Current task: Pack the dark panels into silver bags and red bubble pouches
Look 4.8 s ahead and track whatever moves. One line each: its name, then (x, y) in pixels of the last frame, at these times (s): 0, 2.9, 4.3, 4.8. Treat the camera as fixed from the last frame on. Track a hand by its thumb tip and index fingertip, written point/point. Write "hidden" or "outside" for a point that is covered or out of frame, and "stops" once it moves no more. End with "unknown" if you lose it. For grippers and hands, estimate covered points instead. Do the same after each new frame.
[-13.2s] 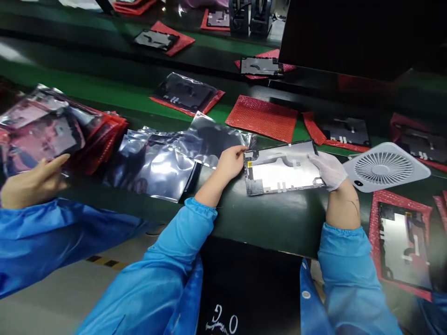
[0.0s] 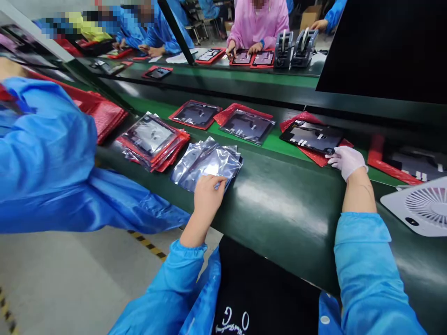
dark panel with silver back: (312, 137) (286, 136) (272, 131) (272, 131)
silver anti-static bag: (208, 166) (284, 135) (271, 130) (271, 130)
silver anti-static bag: hidden hidden (214, 169) (163, 131)
left hand: (222, 180)/(224, 181) (290, 174)/(295, 169) (214, 179)/(214, 177) (218, 146)/(219, 141)
right hand: (325, 145)/(330, 152) (304, 149)/(309, 149) (300, 150)/(302, 147) (308, 153)/(308, 154)

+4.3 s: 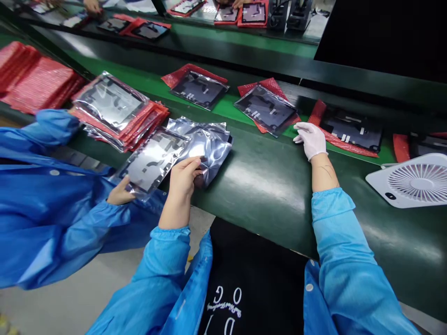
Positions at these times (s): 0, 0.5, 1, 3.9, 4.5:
dark panel with silver back: (351, 128) (351, 128) (351, 128) hidden (350, 260)
silver anti-static bag: (201, 149) (123, 91) (254, 133) hidden (309, 233)
red bubble pouch: (339, 135) (339, 135) (339, 135) (305, 154) (319, 173)
left hand: (202, 160)/(201, 159) (203, 118)/(204, 112) (279, 145)/(281, 142) (279, 174)/(280, 175) (275, 188)/(288, 181)
right hand: (295, 129)/(296, 126) (303, 132)/(302, 133) (361, 140)/(367, 138) unknown

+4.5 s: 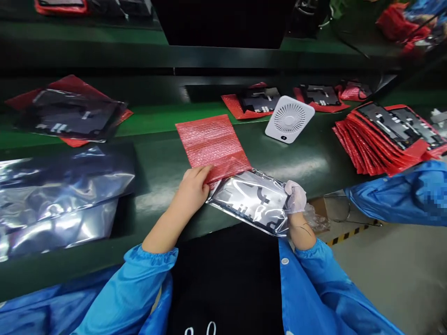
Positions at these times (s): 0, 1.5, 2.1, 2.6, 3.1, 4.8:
dark panel with silver back: (251, 200) (219, 239) (218, 217) (209, 212) (177, 154) (45, 114)
silver anti-static bag: (249, 200) (217, 242) (218, 219) (209, 215) (177, 158) (45, 114)
red bubble pouch: (212, 149) (208, 176) (217, 212) (208, 208) (175, 151) (45, 114)
dark panel with silver back: (260, 99) (260, 99) (260, 99) (260, 99) (260, 99) (206, 99)
silver anti-static bag: hidden hidden hidden hidden (23, 206) (41, 203)
left hand: (202, 183)/(211, 170) (185, 227)/(186, 230) (195, 265)/(196, 275) (187, 247)/(190, 241) (172, 168)/(174, 164) (129, 202)/(136, 188)
right hand: (288, 187)/(290, 195) (240, 208)/(245, 209) (250, 252)/(254, 245) (242, 227)/(243, 225) unknown

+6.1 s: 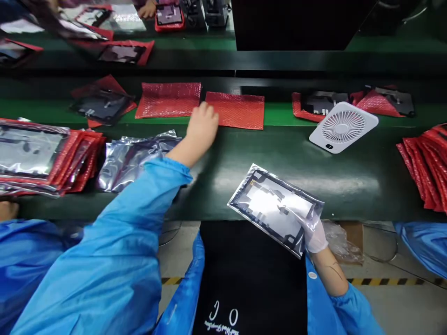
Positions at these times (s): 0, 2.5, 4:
dark panel with silver back: (275, 209) hidden (253, 214)
silver anti-static bag: (276, 209) hidden (254, 215)
red bubble pouch: (235, 111) (261, 126) (220, 153)
left hand: (219, 127)/(225, 126) (230, 187)/(229, 188) (221, 187)/(225, 184)

